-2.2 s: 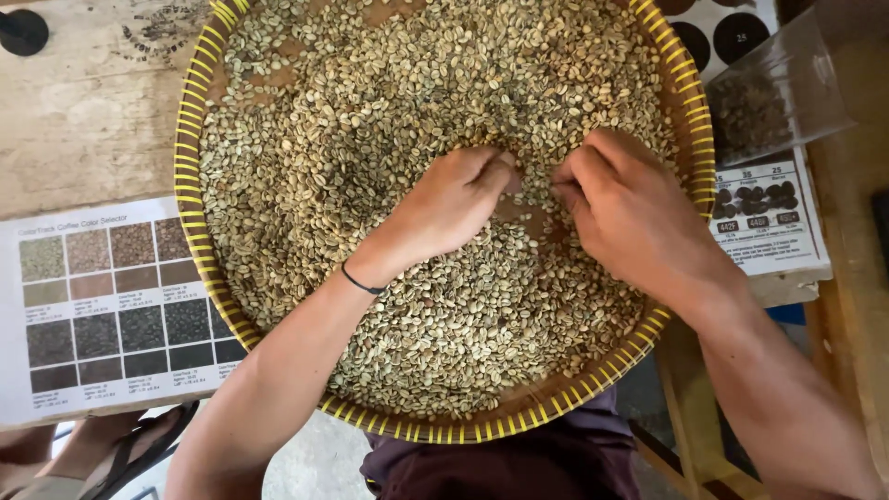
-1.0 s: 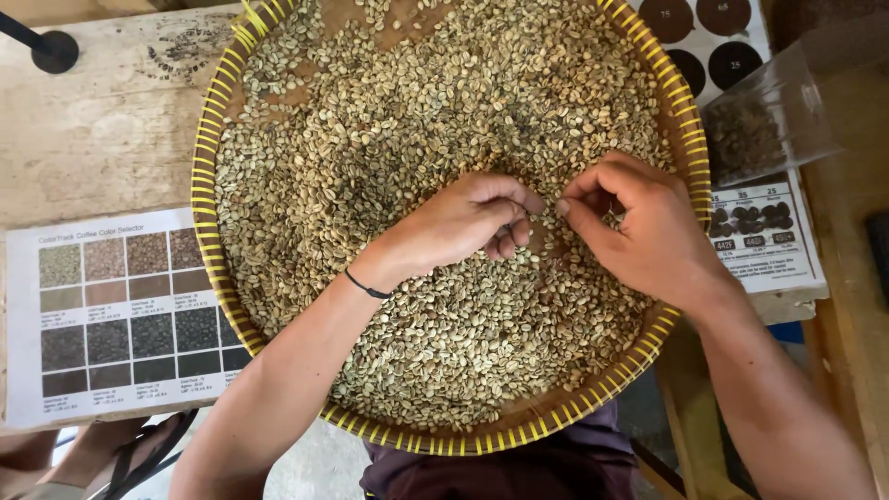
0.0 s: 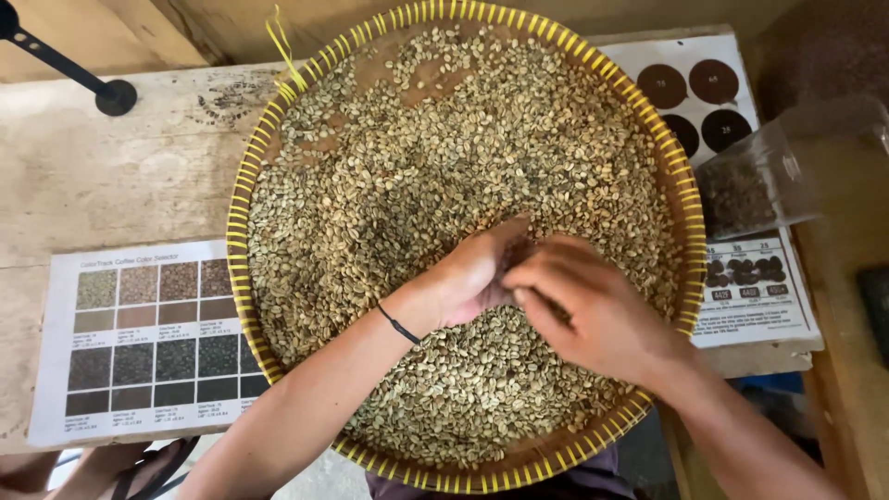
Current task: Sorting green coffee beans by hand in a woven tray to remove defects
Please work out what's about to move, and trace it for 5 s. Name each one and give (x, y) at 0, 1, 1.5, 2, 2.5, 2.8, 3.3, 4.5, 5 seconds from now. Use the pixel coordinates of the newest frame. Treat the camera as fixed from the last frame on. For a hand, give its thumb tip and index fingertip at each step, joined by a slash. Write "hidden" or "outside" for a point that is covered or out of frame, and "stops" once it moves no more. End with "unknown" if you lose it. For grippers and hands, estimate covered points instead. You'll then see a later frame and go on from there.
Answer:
left hand: (528, 221)/(537, 252) (450, 178)/(474, 170) (476, 186)/(499, 172) (446, 155)/(463, 174) (461, 166)/(491, 175) (455, 159)/(472, 186) (489, 200)/(491, 213) (474, 219)/(486, 214) (473, 236)/(486, 230)
right hand: (521, 295)/(514, 295) (535, 192)/(529, 176) (545, 174)/(542, 167) (517, 185)/(507, 176) (506, 183)/(505, 177) (527, 197)/(518, 196) (523, 223)/(520, 214) (521, 225)/(524, 221) (535, 209)/(532, 198)

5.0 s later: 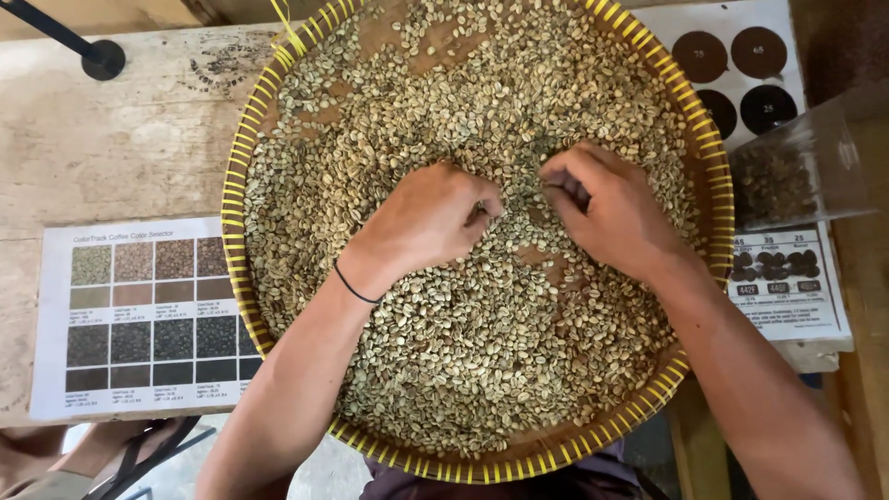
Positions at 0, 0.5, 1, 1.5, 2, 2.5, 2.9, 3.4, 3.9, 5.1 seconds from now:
handful of dark defective coffee beans: hidden hidden hidden hidden (461, 171) (475, 193) (487, 211) hidden hidden hidden
left hand: (482, 221)/(495, 214) (472, 234)/(469, 233) (487, 228)/(491, 221) (493, 179)/(494, 193) (470, 143)/(488, 149) (472, 153)/(492, 162) (485, 148)/(522, 180) (456, 154)/(454, 200) (422, 222)/(433, 217) (424, 216)/(428, 229)
right hand: (550, 192)/(548, 180) (542, 232)/(527, 231) (547, 216)/(532, 208) (539, 218)/(528, 211) (531, 214)/(525, 208) (535, 204)/(526, 201) (511, 200)/(499, 200) (517, 213)/(514, 202) (520, 213)/(515, 202) (464, 217)/(459, 210)

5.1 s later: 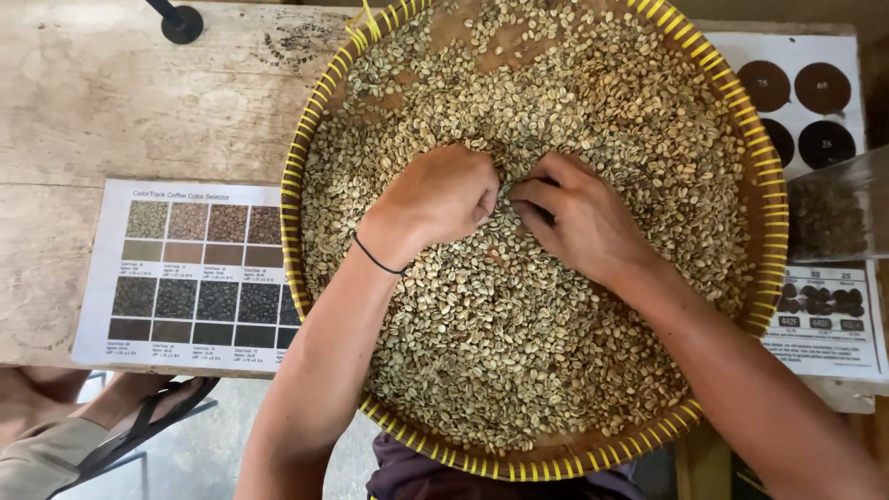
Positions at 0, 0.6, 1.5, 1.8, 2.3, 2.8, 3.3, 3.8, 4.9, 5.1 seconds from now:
left hand: (484, 207)/(486, 221) (474, 217)/(481, 221) (507, 146)/(522, 158) (521, 148)/(520, 154) (524, 155)/(538, 159) (515, 148)/(530, 155) (527, 154)/(543, 164) (544, 134)/(556, 188) (533, 138)/(517, 166) (544, 152)/(527, 173)
right hand: (522, 213)/(518, 205) (536, 210)/(533, 207) (509, 251)/(496, 243) (515, 255)/(495, 248) (533, 235)/(529, 234) (529, 254)/(516, 253) (551, 230)/(540, 240) (577, 188)/(555, 186) (608, 196)/(593, 186) (687, 160)/(671, 148)

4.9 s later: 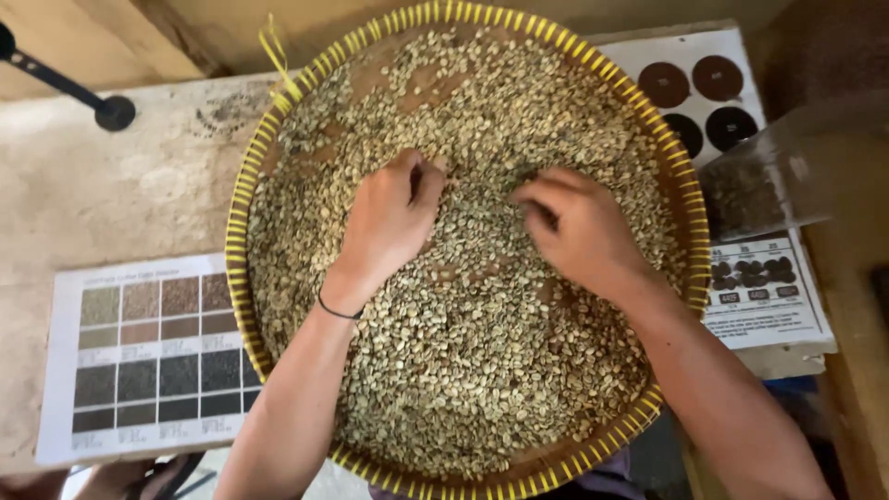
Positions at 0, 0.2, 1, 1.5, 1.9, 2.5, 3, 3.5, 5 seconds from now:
left hand: (440, 173)/(436, 198) (454, 183)/(446, 203) (443, 193)/(443, 198) (466, 252)/(470, 238) (444, 252)/(453, 236) (445, 224)/(445, 217) (429, 190)/(434, 176) (418, 169)/(429, 166) (467, 237)/(475, 239)
right hand: (525, 211)/(510, 205) (592, 167)/(575, 158) (535, 212)/(504, 211) (513, 240)/(497, 239) (544, 198)/(527, 195) (584, 169)/(550, 151) (527, 179)/(525, 120) (444, 320)/(413, 252) (517, 223)/(511, 225)

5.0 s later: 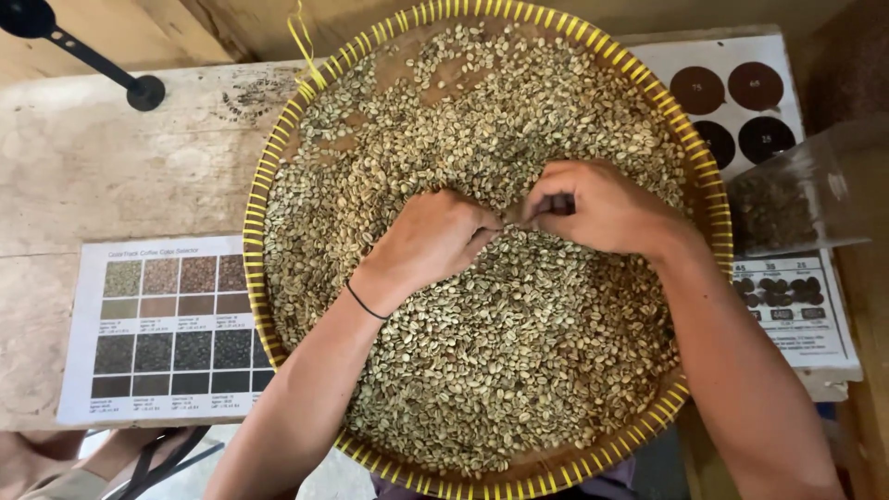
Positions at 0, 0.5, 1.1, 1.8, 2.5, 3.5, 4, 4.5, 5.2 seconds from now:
handful of dark defective coffee beans: hidden hidden hidden (466, 220) (487, 197) (602, 292) hidden hidden hidden
left hand: (486, 238)/(494, 241) (504, 252)/(508, 246) (501, 247)/(502, 242) (485, 197)/(500, 204) (465, 155)/(487, 164) (650, 260)/(660, 196) (551, 298)/(564, 246) (601, 369)/(616, 341) (517, 253)/(543, 211)
right hand: (538, 227)/(531, 229) (551, 212)/(549, 214) (551, 214)/(537, 213) (580, 230)/(570, 225) (531, 163)/(505, 170) (569, 239)/(582, 293) outside outside (642, 242)/(605, 224)

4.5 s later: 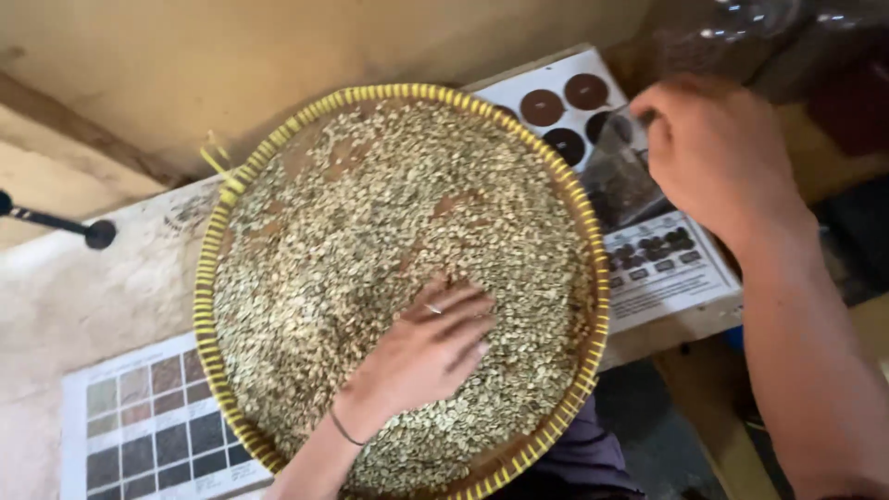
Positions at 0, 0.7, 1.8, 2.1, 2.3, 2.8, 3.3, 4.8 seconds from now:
left hand: (491, 350)/(499, 324) (413, 276)/(425, 236) (417, 304)/(425, 295) (424, 304)/(431, 297) (423, 306)/(429, 300) (420, 306)/(424, 300) (421, 273)/(436, 267) (426, 303)/(436, 299)
right hand: (669, 120)/(639, 111) (500, 238)/(473, 233) (449, 272)/(453, 260) (451, 284)/(447, 285) (450, 291)/(442, 291) (488, 279)/(464, 269) (455, 260)/(444, 264) (453, 305)/(446, 301)

